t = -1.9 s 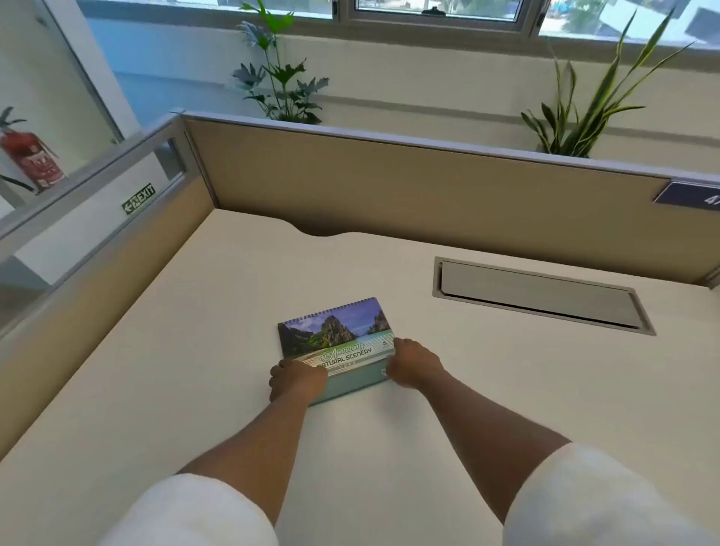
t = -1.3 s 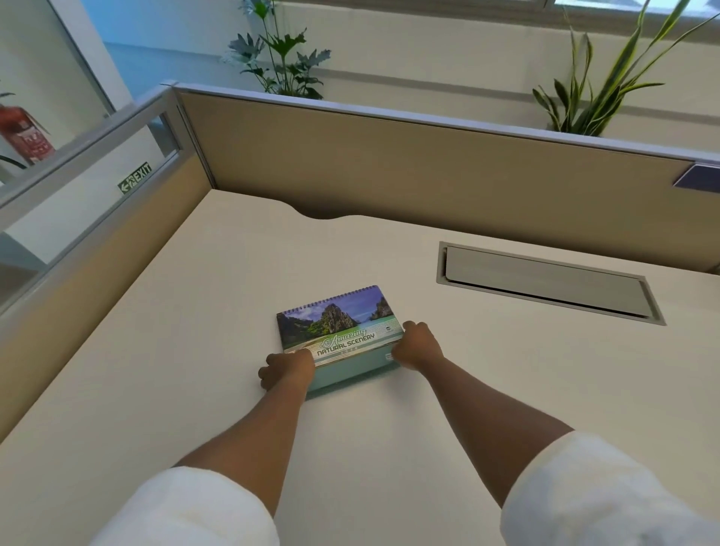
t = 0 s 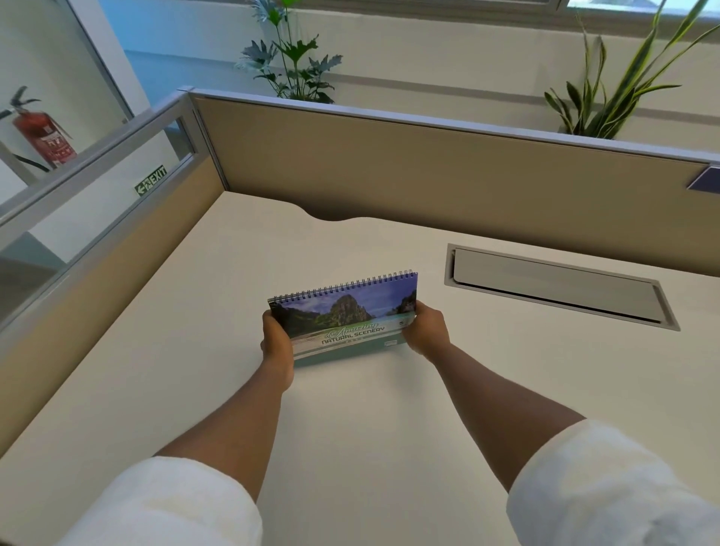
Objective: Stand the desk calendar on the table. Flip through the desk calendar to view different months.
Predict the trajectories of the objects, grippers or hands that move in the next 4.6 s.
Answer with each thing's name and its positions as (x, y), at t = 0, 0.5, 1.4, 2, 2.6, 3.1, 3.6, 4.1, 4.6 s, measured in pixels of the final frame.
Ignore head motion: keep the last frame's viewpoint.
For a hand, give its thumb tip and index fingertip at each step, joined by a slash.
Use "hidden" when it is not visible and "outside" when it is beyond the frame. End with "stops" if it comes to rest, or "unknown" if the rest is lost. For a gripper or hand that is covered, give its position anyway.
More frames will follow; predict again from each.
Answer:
spiral-bound scenery desk calendar: (347, 319) (350, 318) (353, 319) (351, 320) (351, 320) (351, 320) (350, 320) (353, 325) (358, 333)
left hand: (273, 313)/(295, 315) (281, 325)/(304, 323) (274, 343)/(293, 345) (332, 390)/(331, 383) unknown
right hand: (413, 324)/(400, 316) (409, 313)/(403, 306) (411, 327)/(412, 313) (441, 338)/(448, 330) (471, 351)/(475, 338) (434, 326)/(439, 305) (423, 324)/(409, 305) (413, 322)/(414, 321) (421, 311)/(413, 317)

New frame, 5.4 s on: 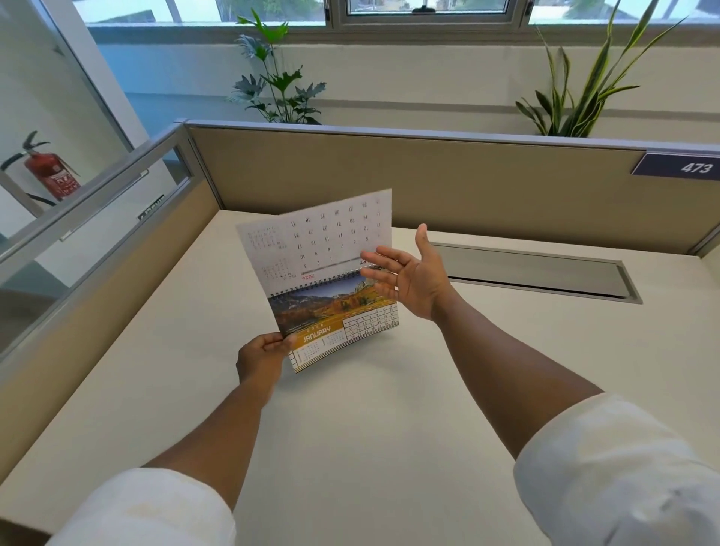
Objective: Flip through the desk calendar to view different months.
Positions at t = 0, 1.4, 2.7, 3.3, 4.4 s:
left hand: (295, 336)/(284, 339) (269, 330)/(279, 337) (290, 340)/(284, 340) (285, 341)/(279, 337) (284, 334)/(284, 339)
right hand: (421, 226)/(373, 251) (391, 305)/(392, 310) (412, 233)/(380, 255) (397, 304)/(395, 294) (413, 237)/(375, 254)

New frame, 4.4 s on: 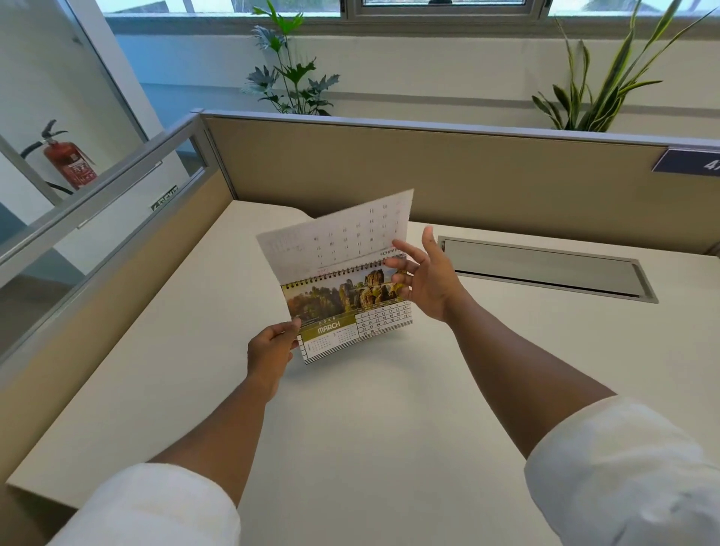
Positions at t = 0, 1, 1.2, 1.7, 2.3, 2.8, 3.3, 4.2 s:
left hand: (296, 322)/(297, 328) (297, 326)/(293, 324) (297, 326)/(294, 323) (275, 321)/(291, 326) (290, 324)/(293, 327) (308, 334)/(298, 329) (301, 331)/(293, 332) (272, 321)/(294, 330)
right hand: (428, 228)/(389, 245) (409, 303)/(415, 295) (407, 305)/(413, 298) (407, 305)/(409, 304) (444, 234)/(388, 262) (428, 225)/(388, 244) (413, 273)/(411, 283) (433, 252)/(388, 286)

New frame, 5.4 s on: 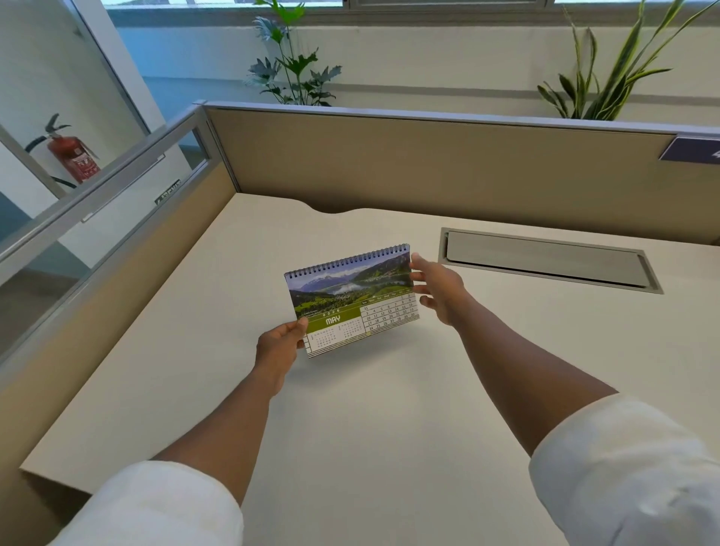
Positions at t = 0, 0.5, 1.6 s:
left hand: (304, 320)/(308, 326) (281, 307)/(307, 324) (294, 307)/(307, 311)
right hand: (413, 258)/(407, 271) (410, 276)/(405, 290) (440, 206)/(394, 229)

